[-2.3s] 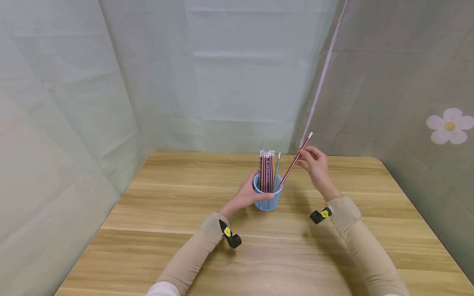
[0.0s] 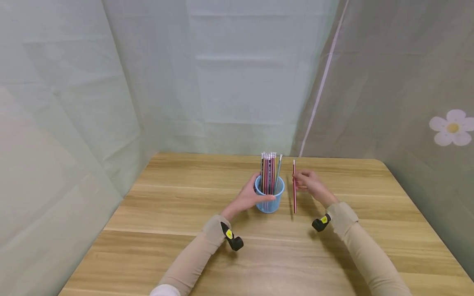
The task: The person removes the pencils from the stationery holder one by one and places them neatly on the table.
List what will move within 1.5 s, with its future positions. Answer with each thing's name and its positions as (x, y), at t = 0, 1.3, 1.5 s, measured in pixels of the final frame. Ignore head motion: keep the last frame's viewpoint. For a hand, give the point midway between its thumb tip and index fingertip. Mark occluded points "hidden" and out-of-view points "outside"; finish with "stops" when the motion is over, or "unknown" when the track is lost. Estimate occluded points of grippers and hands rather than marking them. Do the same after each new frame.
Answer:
right hand: (286, 176) (284, 186) (283, 186)

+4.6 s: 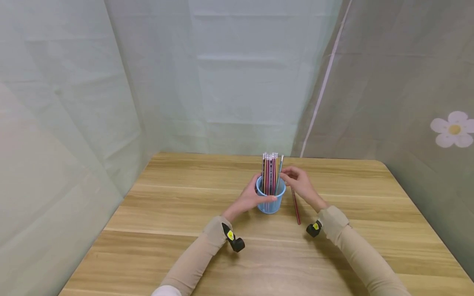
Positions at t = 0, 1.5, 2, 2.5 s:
light blue pencil: (278, 181) (283, 174) (287, 169) (289, 166)
right hand: (272, 174) (277, 167) (282, 163) (284, 160)

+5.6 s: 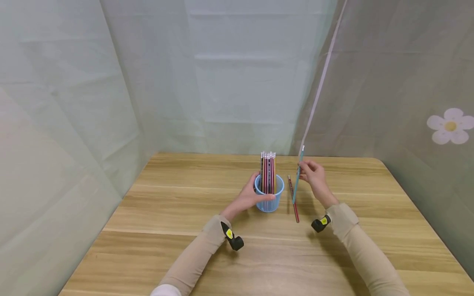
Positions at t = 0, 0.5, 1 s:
light blue pencil: (298, 175) (298, 181) (298, 186)
right hand: (292, 164) (291, 169) (290, 175)

